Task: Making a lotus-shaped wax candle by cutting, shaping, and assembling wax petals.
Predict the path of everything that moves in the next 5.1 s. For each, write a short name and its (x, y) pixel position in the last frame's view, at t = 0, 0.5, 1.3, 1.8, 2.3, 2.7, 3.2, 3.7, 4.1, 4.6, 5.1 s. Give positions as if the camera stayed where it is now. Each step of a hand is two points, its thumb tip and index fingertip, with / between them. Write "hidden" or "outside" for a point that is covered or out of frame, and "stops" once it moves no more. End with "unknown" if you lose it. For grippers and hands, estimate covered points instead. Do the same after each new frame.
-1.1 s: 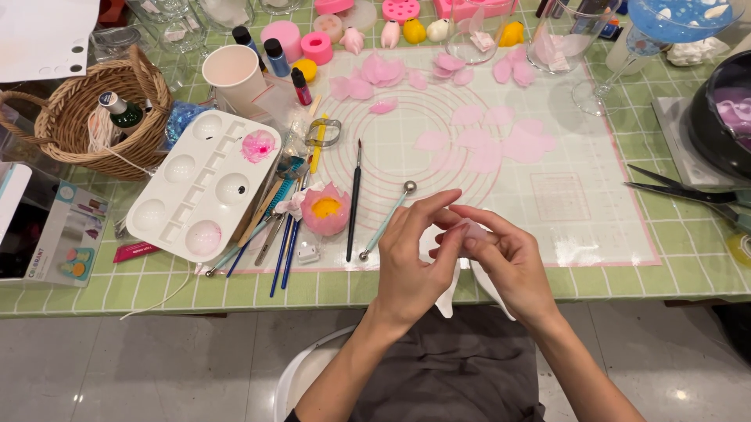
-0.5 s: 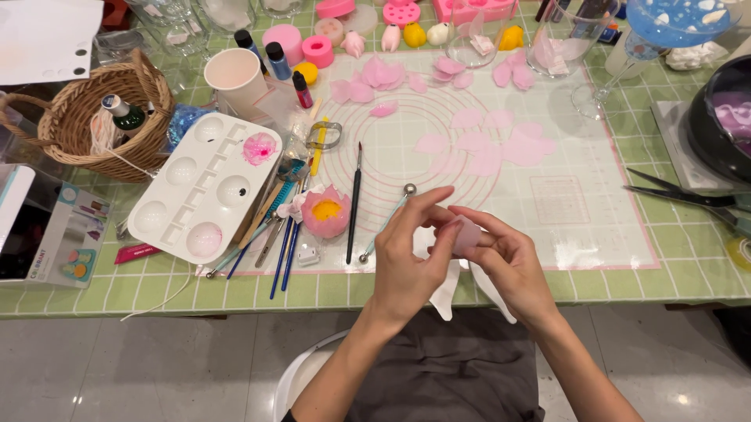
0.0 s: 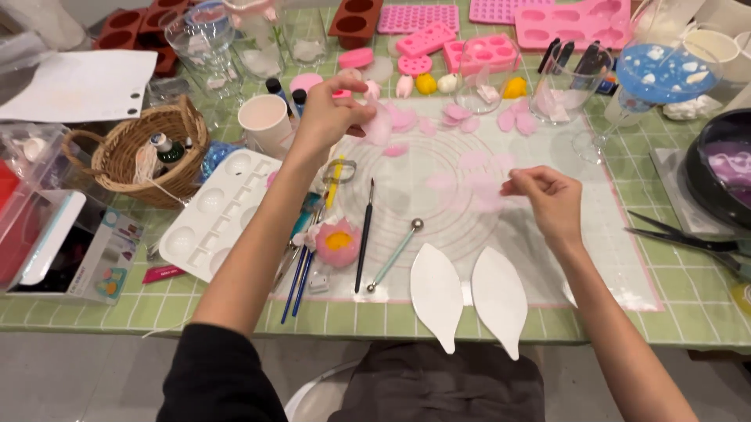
pink wax petal: (378, 125) (429, 141) (435, 147) (435, 147) (435, 147) (431, 150) (432, 137) stops
left hand: (373, 114)/(368, 92) (425, 133)/(429, 115) (425, 123)/(431, 110) (421, 118)/(432, 111) (434, 106)/(437, 100) (433, 145)/(431, 138) (431, 137)/(432, 130) (435, 163)/(443, 161) (432, 175)/(441, 176) stops
right hand: (516, 177)/(509, 178) (536, 168)/(532, 170) (531, 168)/(527, 169) (531, 168)/(528, 170) (531, 167)/(527, 169) (540, 164)/(535, 166) (560, 168)/(561, 150) (564, 170)/(564, 158) stops

